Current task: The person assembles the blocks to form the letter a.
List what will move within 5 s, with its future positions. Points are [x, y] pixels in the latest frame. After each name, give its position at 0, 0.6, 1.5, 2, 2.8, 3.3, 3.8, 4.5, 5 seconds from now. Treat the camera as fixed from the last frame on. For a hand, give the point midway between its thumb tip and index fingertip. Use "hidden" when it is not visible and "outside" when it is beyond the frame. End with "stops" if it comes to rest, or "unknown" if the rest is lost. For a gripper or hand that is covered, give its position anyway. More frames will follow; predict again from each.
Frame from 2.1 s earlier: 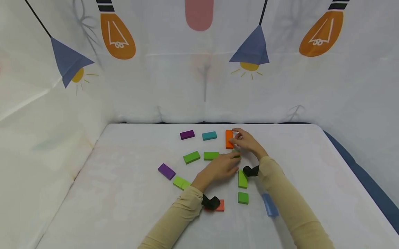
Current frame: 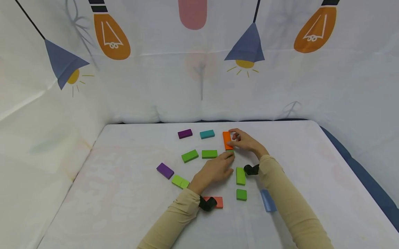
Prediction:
left hand: [235, 165] [235, 164] [235, 163] [236, 163] [217, 136] [211, 134] stops
right hand: [230, 138] [230, 139] [233, 139] [233, 145] [232, 149] [232, 150] unknown

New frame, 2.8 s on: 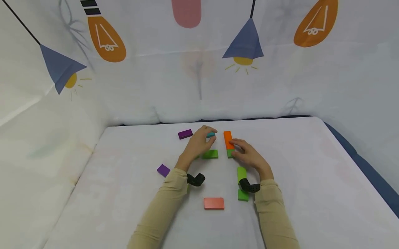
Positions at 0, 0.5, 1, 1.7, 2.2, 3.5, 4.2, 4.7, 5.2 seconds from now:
teal block: [208, 134] [208, 134] [208, 134] [208, 134] [210, 135] [216, 137] stops

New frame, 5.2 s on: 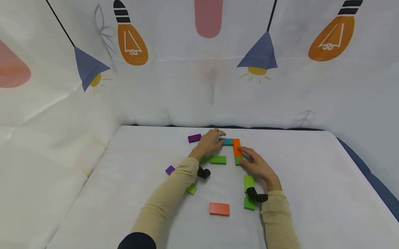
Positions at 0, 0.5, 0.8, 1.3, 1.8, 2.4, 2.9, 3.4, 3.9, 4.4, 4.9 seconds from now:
dark purple block: [195, 138] [195, 138] [195, 138] [195, 139] [195, 138] [196, 139] [197, 138] [199, 139] [201, 139] [206, 140] [208, 142]
left hand: [225, 139] [205, 134] [196, 135] [195, 137] [194, 138] [195, 138] [197, 138] [198, 138] [201, 138] [205, 140] [208, 142]

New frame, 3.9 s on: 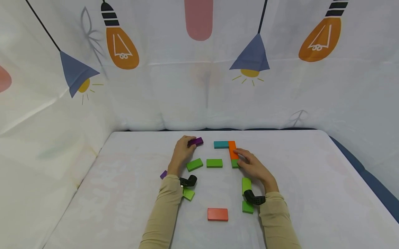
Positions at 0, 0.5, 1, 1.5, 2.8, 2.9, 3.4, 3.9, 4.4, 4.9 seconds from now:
dark purple block: [196, 142] [201, 143] [203, 145] [205, 145] stops
left hand: [196, 142] [200, 143] [203, 145] [205, 145] stops

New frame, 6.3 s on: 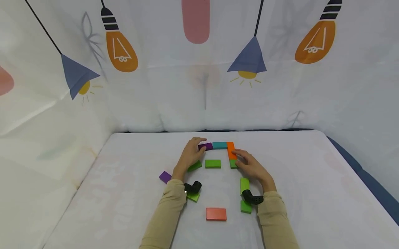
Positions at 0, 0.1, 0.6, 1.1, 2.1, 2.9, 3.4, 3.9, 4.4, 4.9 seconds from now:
green rectangular block: [213, 164] [213, 164] [213, 164] [213, 164] [214, 164] [216, 164] [217, 163] [219, 164] stops
left hand: [207, 144] [207, 145] [217, 160] [218, 165] [218, 166] [221, 164] [222, 164] [224, 164] [226, 165] [227, 166]

